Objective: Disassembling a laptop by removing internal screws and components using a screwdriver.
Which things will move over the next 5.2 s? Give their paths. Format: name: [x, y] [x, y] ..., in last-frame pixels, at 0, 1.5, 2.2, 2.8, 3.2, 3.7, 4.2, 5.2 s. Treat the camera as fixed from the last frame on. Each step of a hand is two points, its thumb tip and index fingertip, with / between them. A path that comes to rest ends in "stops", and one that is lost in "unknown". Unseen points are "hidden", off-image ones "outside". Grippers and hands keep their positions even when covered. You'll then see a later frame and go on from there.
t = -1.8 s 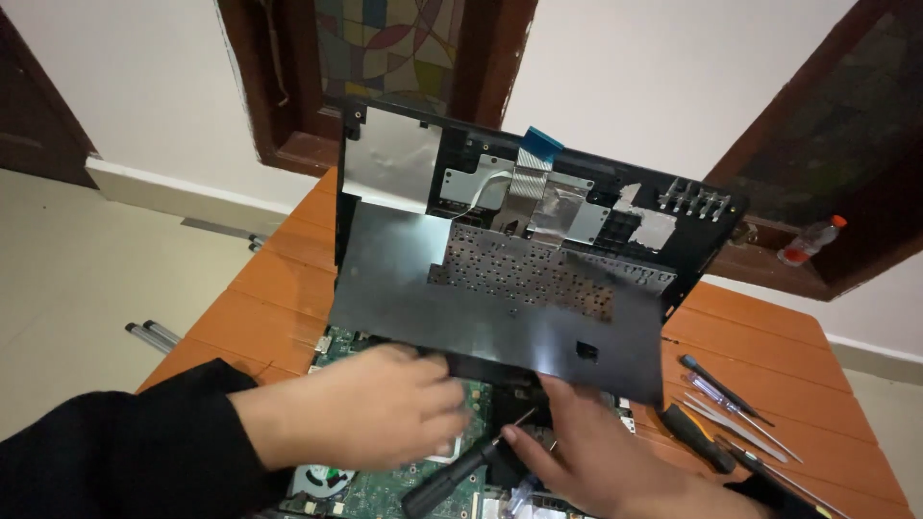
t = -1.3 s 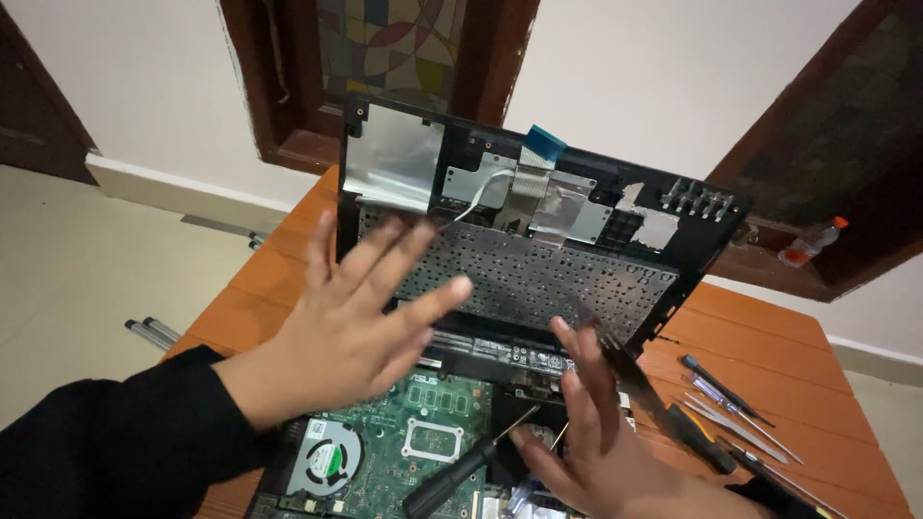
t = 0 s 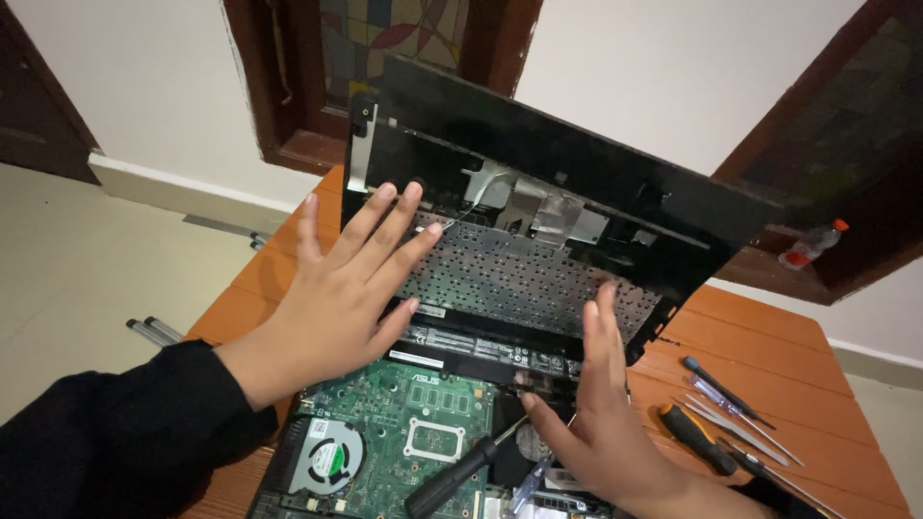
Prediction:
black plastic insulating sheet: [555, 159] [554, 211] [565, 159] [559, 151] [560, 152] [487, 321] [495, 316] [547, 176]
left hand: [417, 302]/[438, 227] [407, 286]/[429, 221] [406, 282]/[428, 220] [403, 280]/[425, 219] [403, 279]/[426, 220] [427, 390]/[465, 363] [421, 374]/[458, 349] [402, 280]/[416, 204]
right hand: [529, 397]/[592, 300] [516, 407]/[502, 342] [522, 407]/[581, 309] [520, 409]/[549, 320] [519, 406]/[493, 376] stops

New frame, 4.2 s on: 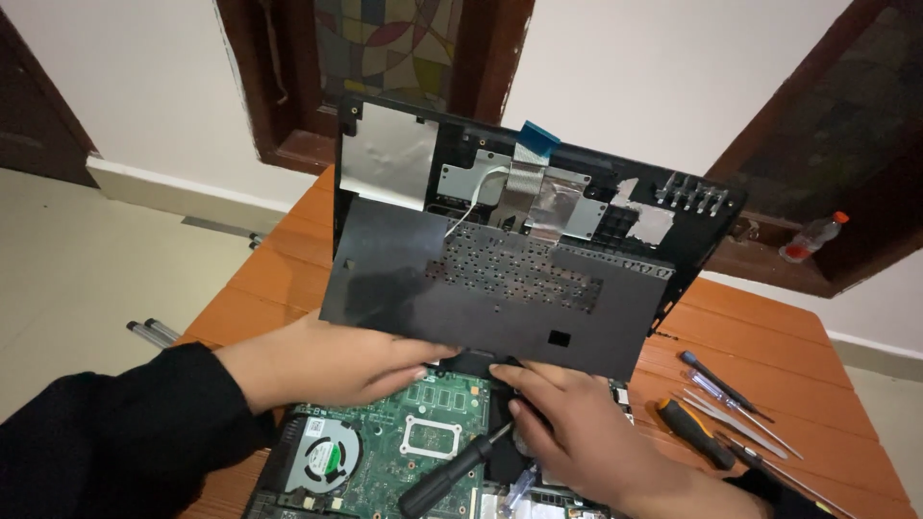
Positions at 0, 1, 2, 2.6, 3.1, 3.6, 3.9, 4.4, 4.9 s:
black plastic insulating sheet: [490, 314] [540, 173] [503, 226] [514, 213] [484, 242] [496, 236] [503, 236] [505, 230] [471, 279]
left hand: [417, 374]/[454, 348] [396, 279]/[409, 203] [379, 282]/[407, 256] [392, 288]/[431, 249] [394, 303]/[419, 284] [402, 293]/[430, 239] [398, 295]/[430, 258] [391, 287]/[425, 261] [411, 354]/[430, 329]

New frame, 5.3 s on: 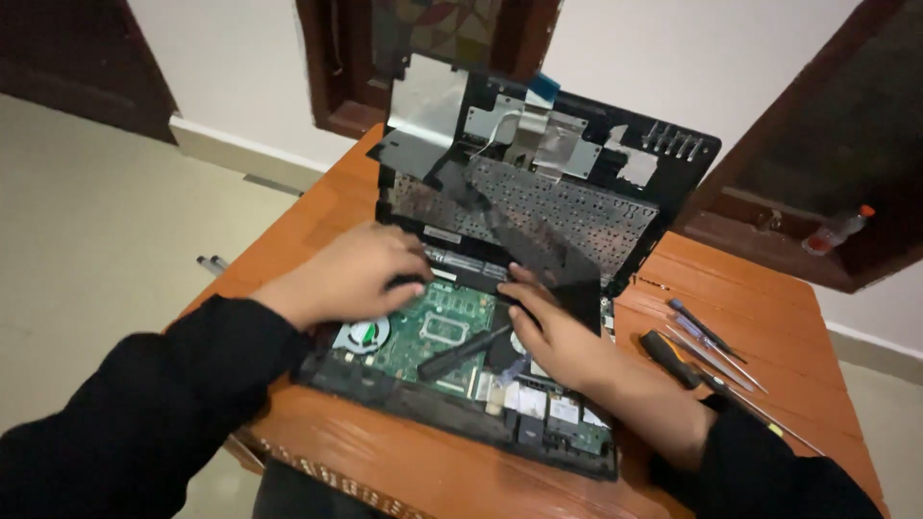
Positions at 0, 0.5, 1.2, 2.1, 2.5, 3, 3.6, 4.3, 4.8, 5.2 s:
left hand: [423, 291]/[423, 280] [407, 259]/[404, 249] [378, 235]/[382, 219] [347, 209]/[332, 224] [324, 203]/[318, 199] [349, 212]/[335, 199] [358, 194]/[338, 201] [354, 204]/[335, 185] [353, 208]/[342, 187] [352, 202]/[345, 188]
right hand: [514, 310]/[495, 287] [518, 318]/[499, 295] [519, 320]/[500, 295] [526, 309]/[507, 292] [531, 323]/[513, 294] [530, 323]/[511, 295] [533, 315]/[511, 288] [529, 322]/[509, 290] [523, 328]/[511, 302] [520, 332]/[510, 305]

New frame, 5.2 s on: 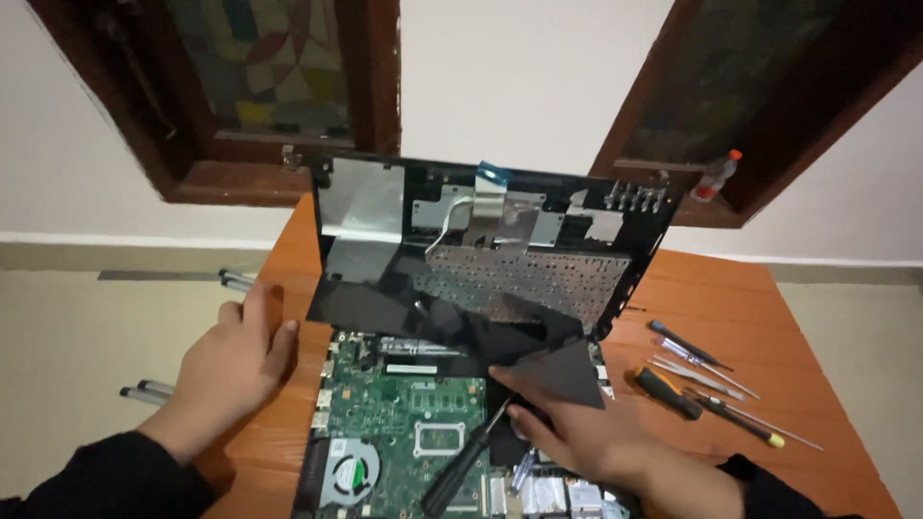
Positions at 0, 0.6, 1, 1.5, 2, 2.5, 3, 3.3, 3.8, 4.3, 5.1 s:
black plastic insulating sheet: [454, 320] [454, 320] [454, 320] [453, 312] [467, 309] [505, 258] [435, 287] stops
small screwdriver with clear purple handle: [525, 464] [525, 464] [525, 464] [525, 464] [525, 464] [525, 464] [525, 464] [536, 451] [544, 467] [702, 399] [651, 413]
black-handled screwdriver: [464, 461] [464, 461] [499, 429] [470, 437] [470, 437] [470, 437] [470, 437] [470, 437] [470, 437] hidden hidden
left hand: [290, 317]/[276, 294] [307, 335]/[277, 306] [486, 428]/[466, 417] [513, 304]/[536, 277] [493, 412]/[470, 407] [436, 195]/[445, 214] [419, 220]/[377, 249] [377, 173]/[373, 101] [420, 378]/[486, 368] [446, 403]/[500, 369] [521, 383]/[536, 386]
right hand: [516, 411]/[495, 372] [520, 409]/[494, 378] [547, 461]/[523, 425] [555, 448]/[532, 425] [588, 415]/[623, 347] [568, 421]/[552, 374] [553, 438]/[535, 421] [557, 420]/[548, 419] [545, 483]/[535, 471] [665, 411]/[695, 389] [645, 423]/[685, 410]

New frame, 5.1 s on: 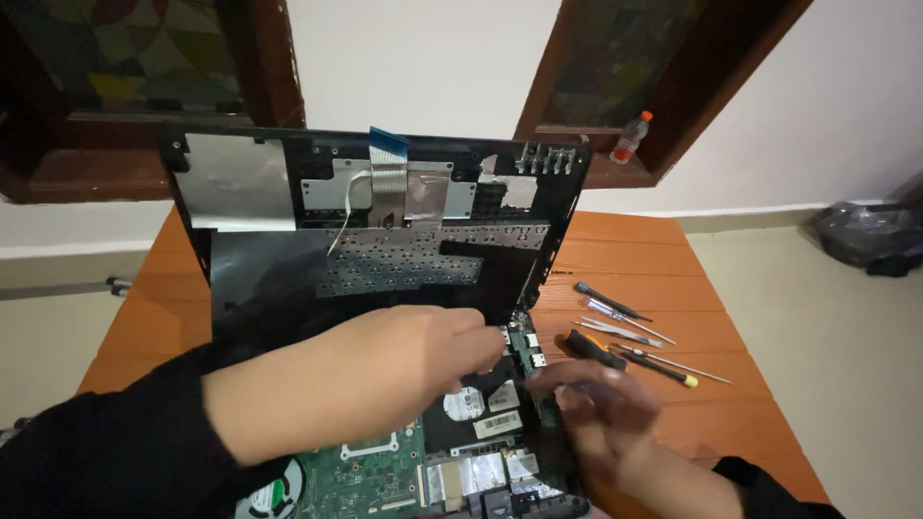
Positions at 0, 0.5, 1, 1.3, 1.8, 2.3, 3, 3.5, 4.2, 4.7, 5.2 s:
small screwdriver with clear purple handle: [580, 388] [554, 381] [546, 383] [545, 382] [542, 382] [540, 383] [503, 310] [512, 316] [495, 319] [502, 315] [521, 311]
left hand: [447, 378]/[460, 380] [464, 362]/[505, 333] [465, 354]/[487, 353] [476, 359]/[503, 347] [459, 347]/[478, 349] [458, 345]/[479, 342] [474, 329]/[479, 318] stops
right hand: [575, 397]/[610, 382] [556, 391]/[563, 372] [555, 393]/[558, 377] [555, 391]/[557, 378] [556, 394]/[555, 384] [556, 393]/[553, 381] [524, 309]/[512, 283] [540, 308]/[540, 284] [516, 312]/[508, 296] [508, 314]/[499, 308] [506, 328]/[526, 305]

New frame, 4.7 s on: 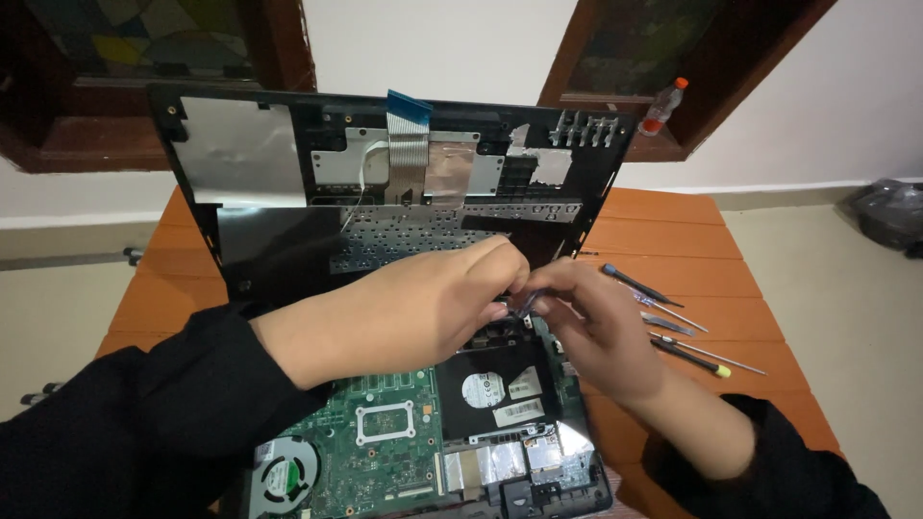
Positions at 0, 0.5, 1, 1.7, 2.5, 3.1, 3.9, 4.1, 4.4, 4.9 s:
small screwdriver with clear purple handle: [529, 301] [549, 296] [535, 302] [536, 298] [537, 296] [540, 299] [535, 308] [541, 301] [541, 301] [561, 287]
left hand: [505, 313]/[504, 299] [501, 314]/[504, 298] [501, 314]/[503, 295] [500, 314]/[520, 282] [500, 312]/[498, 296] stops
right hand: [535, 299]/[525, 292] [531, 314]/[553, 289] [557, 294]/[524, 285] [545, 303]/[538, 256] [536, 307]/[514, 282] [522, 316]/[523, 313] [534, 323]/[514, 286] [523, 317]/[536, 306] [532, 318]/[525, 295] [540, 297]/[544, 295]

